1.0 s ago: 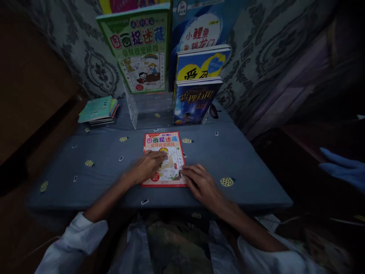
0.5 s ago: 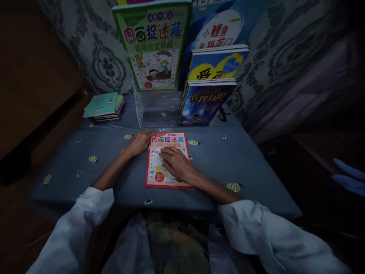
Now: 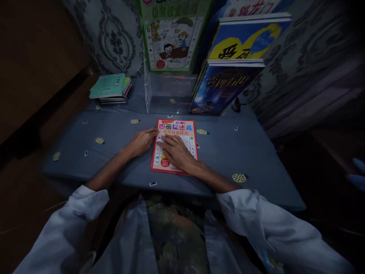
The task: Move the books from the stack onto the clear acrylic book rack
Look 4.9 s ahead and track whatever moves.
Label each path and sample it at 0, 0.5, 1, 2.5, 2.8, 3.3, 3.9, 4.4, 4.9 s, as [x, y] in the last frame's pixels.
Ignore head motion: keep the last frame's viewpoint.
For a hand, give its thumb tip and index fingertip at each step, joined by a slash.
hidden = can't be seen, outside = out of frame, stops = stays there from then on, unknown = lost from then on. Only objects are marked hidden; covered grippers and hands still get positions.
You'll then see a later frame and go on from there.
left hand: [153, 136]/[161, 134] [144, 169]/[158, 163] [144, 180]/[161, 172] [162, 125]/[164, 119] [160, 123]/[161, 117] [180, 131]/[180, 122] [173, 132]/[173, 123] [163, 126]/[159, 121] [160, 114]/[161, 118]
right hand: [163, 149]/[155, 144] [162, 172]/[153, 166] [175, 184]/[161, 174] [187, 131]/[184, 125] [189, 132]/[184, 125] [195, 127]/[192, 117] [190, 129]/[187, 122] [181, 137]/[181, 126] [192, 126]/[187, 129]

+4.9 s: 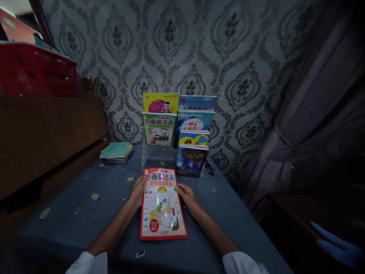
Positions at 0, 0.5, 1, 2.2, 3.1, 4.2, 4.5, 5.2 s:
red picture puzzle book: [162, 202] [165, 186] [165, 192] [160, 119] [159, 127] stops
left hand: [151, 174]/[152, 177] [150, 177]/[152, 173] [146, 200]/[147, 197] [145, 127]/[146, 120] [147, 132]/[149, 127] [146, 127]/[148, 129] stops
right hand: [174, 185]/[172, 188] [183, 184]/[178, 184] [184, 200]/[181, 191] [177, 120]/[173, 122] [173, 129]/[171, 130] [176, 124]/[173, 122] [175, 125]/[173, 124] [173, 132]/[171, 126]

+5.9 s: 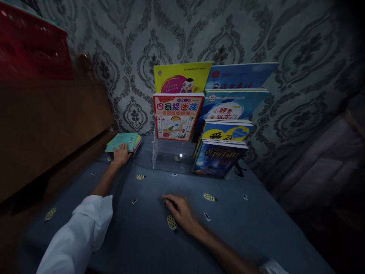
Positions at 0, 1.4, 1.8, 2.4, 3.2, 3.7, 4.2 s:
teal Journey to the West book: [122, 142] [118, 166] [123, 188] [149, 210] [156, 215] [175, 219] [173, 216]
left hand: [130, 152]/[129, 145] [120, 183]/[125, 177] [129, 207]/[133, 197] [160, 218]/[160, 211] [137, 193]/[132, 192] [151, 204]/[145, 202] [152, 201]/[154, 189]
right hand: [166, 201]/[160, 197] [166, 203]/[158, 200] [166, 202]/[158, 200] [168, 200]/[161, 197] [160, 273]/[149, 239] [205, 245]/[193, 224] [200, 207]/[192, 199]

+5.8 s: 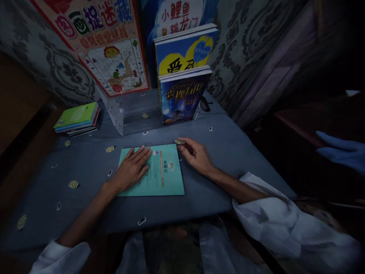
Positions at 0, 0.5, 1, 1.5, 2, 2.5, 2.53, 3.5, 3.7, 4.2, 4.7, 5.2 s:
left hand: [149, 166]/[153, 151] [169, 163]/[175, 150] [173, 161]/[178, 149] [145, 163]/[150, 152] [116, 167]/[125, 157] [125, 176]/[135, 165] [127, 175]/[137, 164] [166, 164]/[178, 157] [168, 172]/[180, 165] [171, 199]/[186, 189] [160, 213]/[177, 198] [120, 218]/[135, 200]
right hand: [180, 148]/[174, 140] [180, 147]/[173, 140] [178, 151]/[169, 144] [177, 152]/[170, 149] [177, 152]/[169, 151] [176, 152]/[170, 151] [176, 152]/[170, 151] [179, 148]/[170, 146] stops

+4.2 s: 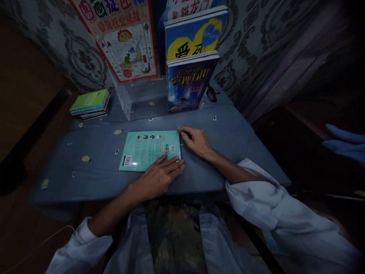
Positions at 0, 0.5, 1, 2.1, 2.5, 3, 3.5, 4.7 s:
left hand: [170, 175]/[184, 168] [159, 185]/[176, 174] [125, 185]/[139, 171] [120, 181]/[129, 169] [120, 180]/[128, 167] [120, 180]/[129, 167] [121, 182]/[130, 167] [139, 152]/[145, 144]
right hand: [182, 133]/[174, 130] [182, 134]/[174, 132] [181, 134]/[175, 133] [124, 170]/[116, 160] [126, 157]/[119, 145] [128, 149]/[122, 138] [141, 187]/[129, 169] [154, 136]/[148, 132]

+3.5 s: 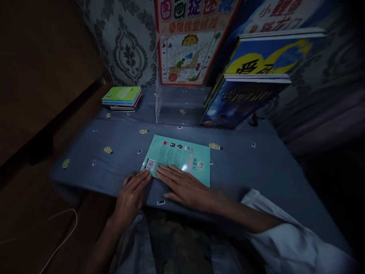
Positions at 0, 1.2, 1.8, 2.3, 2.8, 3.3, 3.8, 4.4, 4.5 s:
teal Journey to the West book: [177, 161] [177, 161] [177, 161] [177, 161] [177, 161] [177, 161] [178, 162] [173, 179] [174, 183]
left hand: [141, 185]/[154, 174] [165, 159]/[172, 153] [173, 161]/[180, 156] [185, 155]/[191, 149] [202, 175]/[208, 166] [207, 164]/[210, 155] [209, 203]/[209, 171] [192, 219]/[205, 198] [187, 218]/[203, 204]
right hand: [162, 199]/[152, 175] [186, 147]/[177, 140] [198, 135]/[186, 133] [205, 129]/[191, 131] [215, 122]/[204, 127] [204, 129]/[192, 133] [191, 145]/[184, 146] [191, 174]/[185, 162] [193, 181]/[187, 167]

